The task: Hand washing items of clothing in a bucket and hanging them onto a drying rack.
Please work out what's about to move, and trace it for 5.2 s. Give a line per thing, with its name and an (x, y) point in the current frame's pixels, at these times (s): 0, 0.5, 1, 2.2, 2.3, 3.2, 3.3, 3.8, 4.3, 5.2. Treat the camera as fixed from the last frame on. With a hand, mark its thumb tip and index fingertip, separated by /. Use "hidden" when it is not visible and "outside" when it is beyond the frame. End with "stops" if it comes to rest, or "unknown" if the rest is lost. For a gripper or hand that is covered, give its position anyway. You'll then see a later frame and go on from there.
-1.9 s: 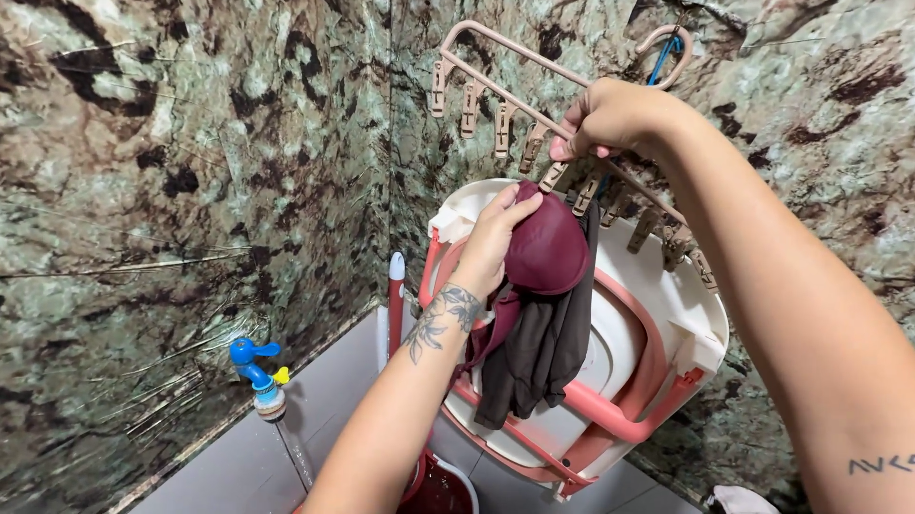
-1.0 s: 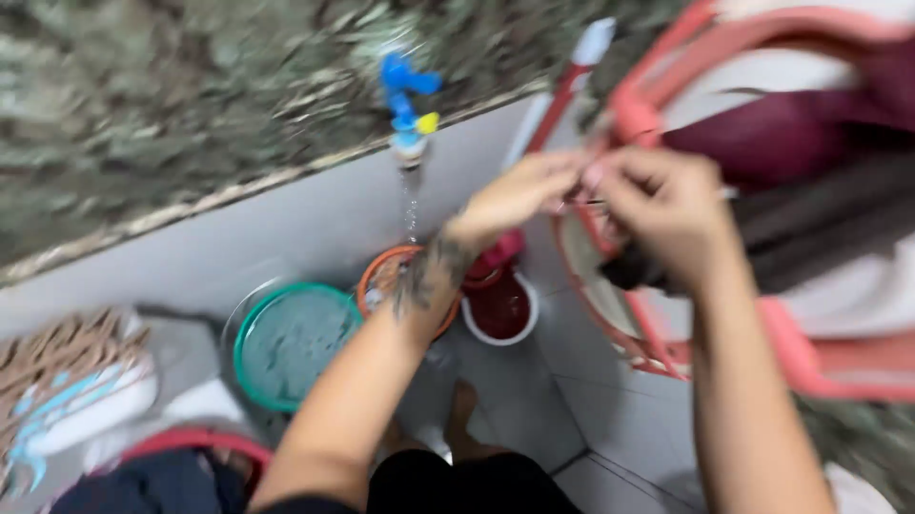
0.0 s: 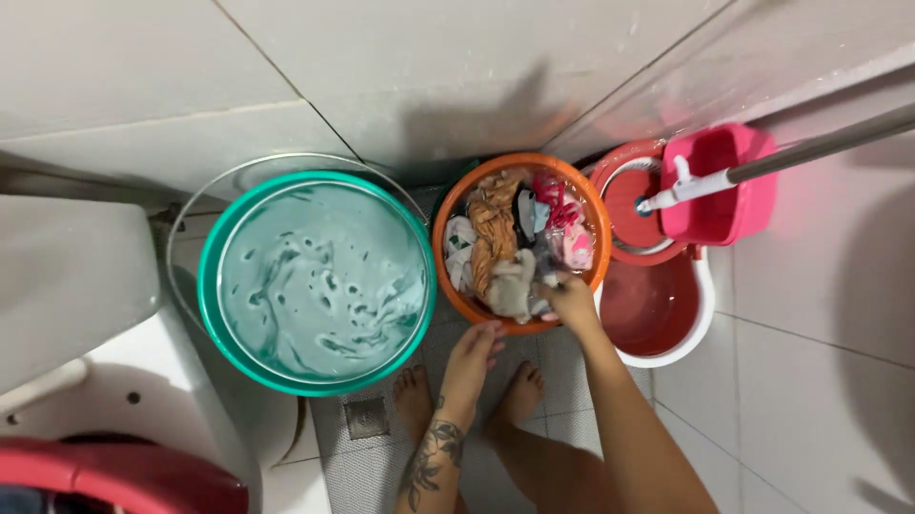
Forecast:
light blue bra: (546, 283) (689, 354) (750, 293) hidden hidden hidden hidden hidden hidden hidden
left hand: (486, 328)/(501, 325) (531, 259)/(583, 260) (699, 245)/(722, 263) unknown
right hand: (535, 286)/(540, 282) (792, 404)/(800, 402) (749, 318)/(794, 284) unknown

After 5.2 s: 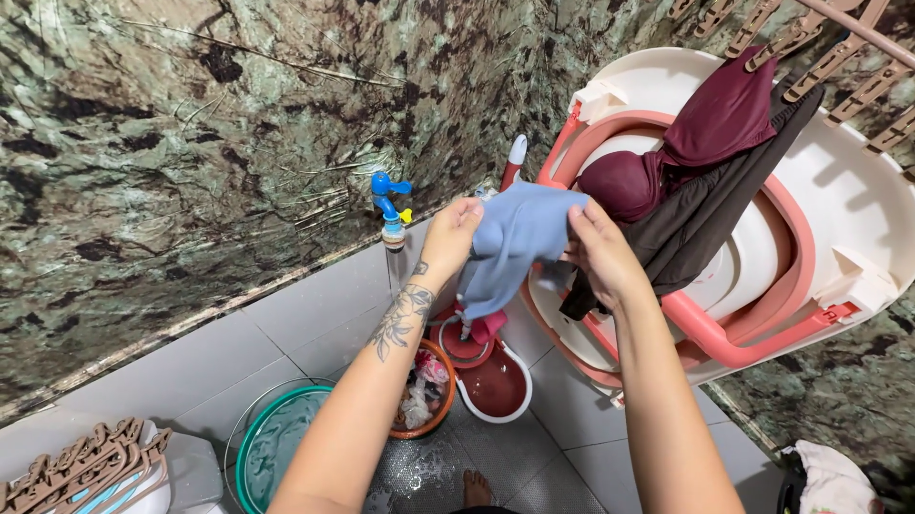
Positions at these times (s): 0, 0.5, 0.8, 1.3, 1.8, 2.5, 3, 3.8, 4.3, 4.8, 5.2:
light blue bra: (515, 240) (538, 280) (564, 280) (569, 262) (624, 278) (733, 257) (739, 242) (761, 229) (756, 231) (743, 212) (741, 208)
pink clip hanger: (844, 40) (844, 40) (844, 40) (844, 40) (844, 40) outside (883, 6) outside (907, 1) outside outside
left hand: (480, 209)/(484, 206) (509, 273)/(519, 277) (499, 274)/(502, 282) (557, 217)/(563, 201) (652, 221)/(665, 212) (817, 160)/(831, 143) (815, 142)/(822, 133) (833, 111)/(842, 100) (832, 115)/(833, 100) (739, 214)/(738, 177) (587, 274)/(595, 273)
right hand: (571, 210)/(556, 205) (561, 221)/(559, 196) (607, 227)/(604, 199) (641, 234)/(629, 212) (728, 254)/(708, 264) (860, 72)/(911, 39) (883, 77)/(882, 94) (889, 74)/(877, 81) (881, 87)/(871, 92) (867, 208)/(868, 193) (627, 334)/(634, 330)

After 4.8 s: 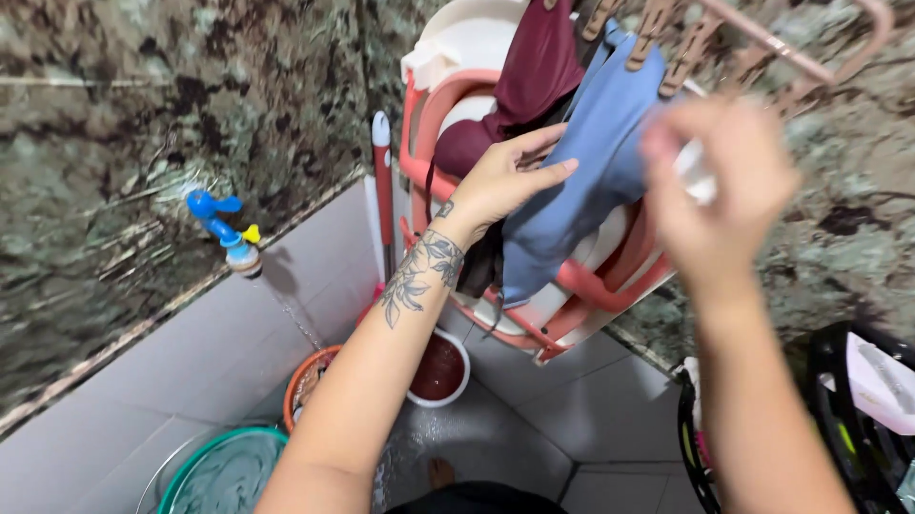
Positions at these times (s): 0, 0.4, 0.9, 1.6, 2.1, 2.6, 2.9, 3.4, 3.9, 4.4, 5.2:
light blue bra: (593, 157) (591, 154) (590, 163) (602, 191) (614, 186) (625, 157) (627, 164) stops
left hand: (571, 167)/(569, 126) (463, 253)/(474, 248) (481, 313)/(490, 340) (447, 301)/(449, 306) (524, 241)/(539, 232) (573, 271)/(570, 247) (532, 247)/(541, 235) (398, 213)/(414, 196) (302, 275)/(306, 272) (291, 295)/(298, 295) (282, 306)/(289, 303)
right hand: (665, 146)/(659, 130) (519, 301)/(527, 295) (515, 323)/(513, 310) (622, 357)/(605, 324) (647, 361)/(625, 325) (558, 309)/(607, 262) (601, 284)/(623, 257) (619, 275)/(645, 260) (597, 277)/(623, 263) (598, 277)/(621, 266) (607, 280)/(629, 272)

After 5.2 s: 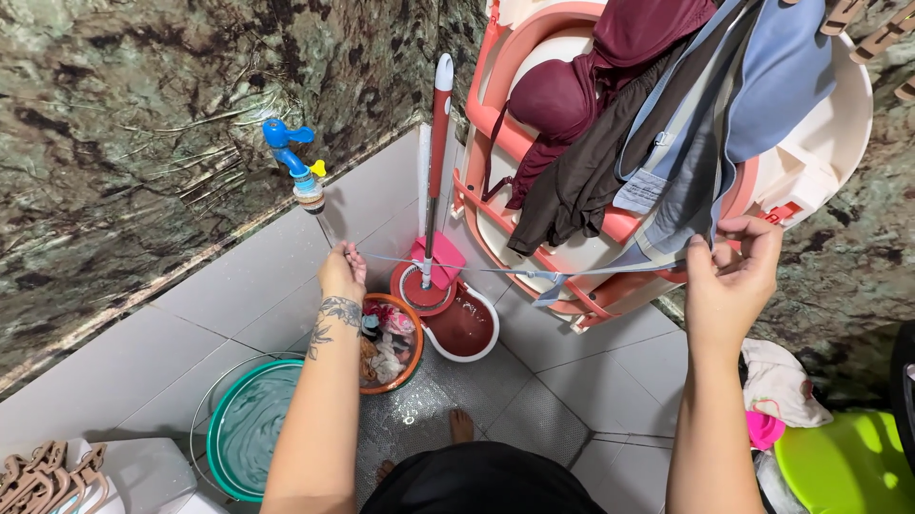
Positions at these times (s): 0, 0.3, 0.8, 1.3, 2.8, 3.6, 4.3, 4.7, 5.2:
left hand: (338, 243)/(344, 242) (387, 206)/(396, 198) (642, 230)/(642, 224) (625, 222)/(631, 220) (671, 212)/(647, 226) (685, 217)/(659, 233) (681, 211)/(657, 229) (670, 221)/(670, 226) (635, 206)/(624, 206)
right hand: (696, 240)/(725, 233) (680, 239)/(697, 233) (666, 232)/(664, 223) (661, 228)/(673, 213) (665, 255)/(652, 257) (676, 257)/(662, 277) (664, 248)/(654, 255) (679, 242)/(664, 250) (676, 219)/(675, 218)

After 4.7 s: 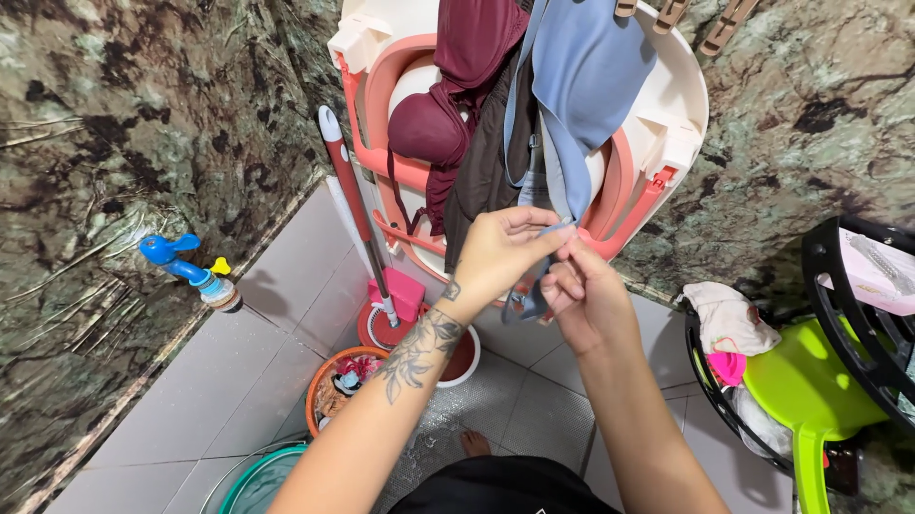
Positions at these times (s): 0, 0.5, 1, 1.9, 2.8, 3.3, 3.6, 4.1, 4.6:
light blue bra: (583, 97) (573, 108) (487, 193) hidden hidden hidden hidden hidden hidden
black underwear: hidden hidden hidden (344, 399) (355, 398) (335, 407) (323, 395) (322, 410) (359, 398)
left hand: (559, 224)/(563, 226) (527, 216)/(519, 216) (387, 267)/(402, 253) (345, 459)/(351, 452) (340, 419)/(340, 420) (371, 414)/(367, 415) (357, 425)/(353, 428) (356, 418)/(342, 414) (354, 413)/(350, 408)
right hand: (580, 234)/(570, 245) (567, 217)/(567, 215) (424, 270)/(417, 261) (331, 429)/(319, 407) (392, 403)/(384, 402) (360, 397)/(353, 389) (353, 373)/(353, 369) (344, 389)/(335, 392) (383, 396)/(379, 385)

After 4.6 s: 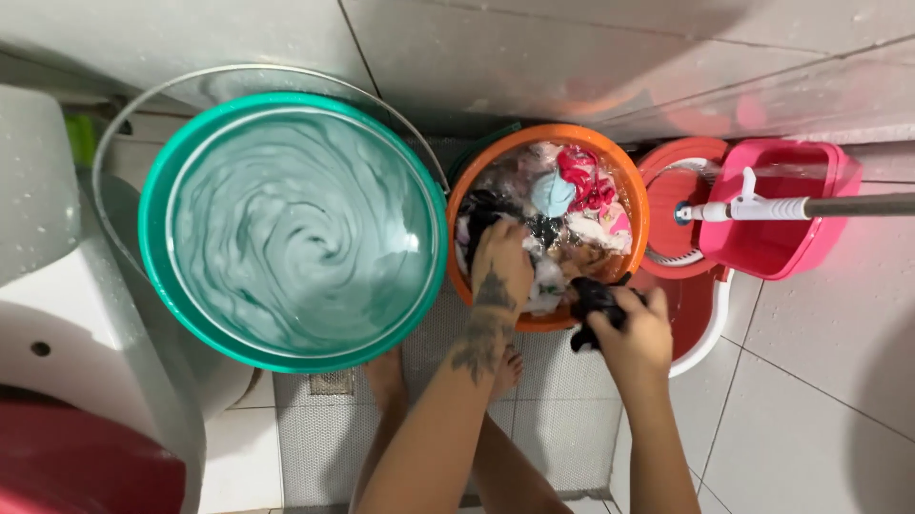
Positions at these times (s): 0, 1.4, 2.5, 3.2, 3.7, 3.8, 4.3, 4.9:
black underwear: (598, 306) (623, 297) (872, 428) hidden hidden hidden hidden hidden
left hand: (523, 254)/(524, 235) (528, 257)/(525, 209) (824, 465)/outside outside outside outside unknown
right hand: (592, 320)/(606, 294) (703, 289)/(724, 302) (849, 395)/(801, 376) outside/(852, 358) outside outside unknown

